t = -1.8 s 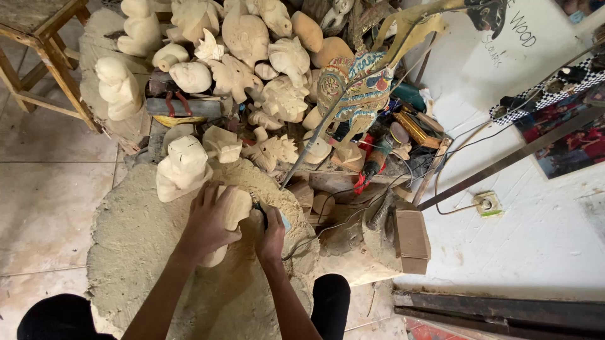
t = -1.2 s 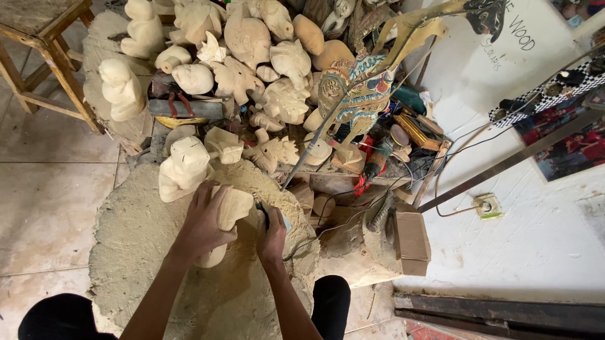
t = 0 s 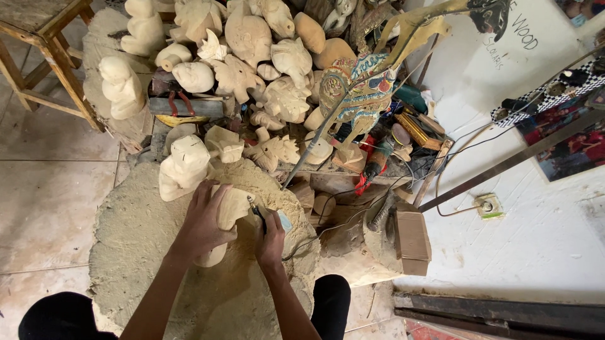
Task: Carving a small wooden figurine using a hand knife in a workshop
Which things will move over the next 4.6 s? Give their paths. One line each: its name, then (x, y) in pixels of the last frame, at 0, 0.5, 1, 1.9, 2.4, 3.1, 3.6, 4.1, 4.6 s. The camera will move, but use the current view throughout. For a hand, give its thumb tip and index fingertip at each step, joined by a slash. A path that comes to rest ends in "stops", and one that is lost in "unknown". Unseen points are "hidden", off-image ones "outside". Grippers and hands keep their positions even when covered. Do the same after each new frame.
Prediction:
black-handled carving tool: (259, 214) (259, 218) (265, 216) (260, 218) (263, 220) (263, 221) (260, 225) stops
left hand: (235, 232)/(232, 184) (236, 231)/(233, 183) (235, 231)/(231, 184) (233, 233)/(230, 184) (227, 235)/(229, 182) (238, 225)/(230, 192) (237, 225)/(236, 194) (235, 227)/(236, 194) (239, 230)/(240, 196)

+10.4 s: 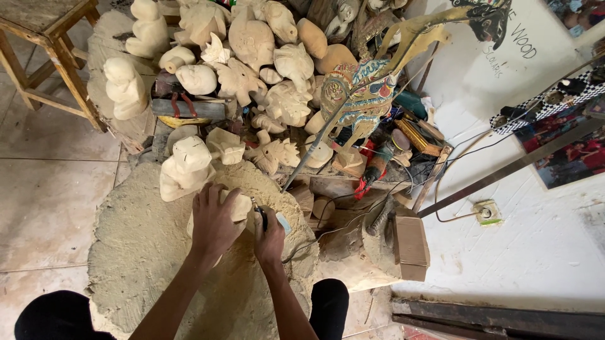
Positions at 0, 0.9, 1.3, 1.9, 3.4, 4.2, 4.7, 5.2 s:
left hand: (241, 219)/(238, 191) (242, 219)/(240, 191) (244, 221)/(242, 192) (245, 221)/(240, 192) (242, 222)/(237, 191) (240, 231)/(241, 188) stops

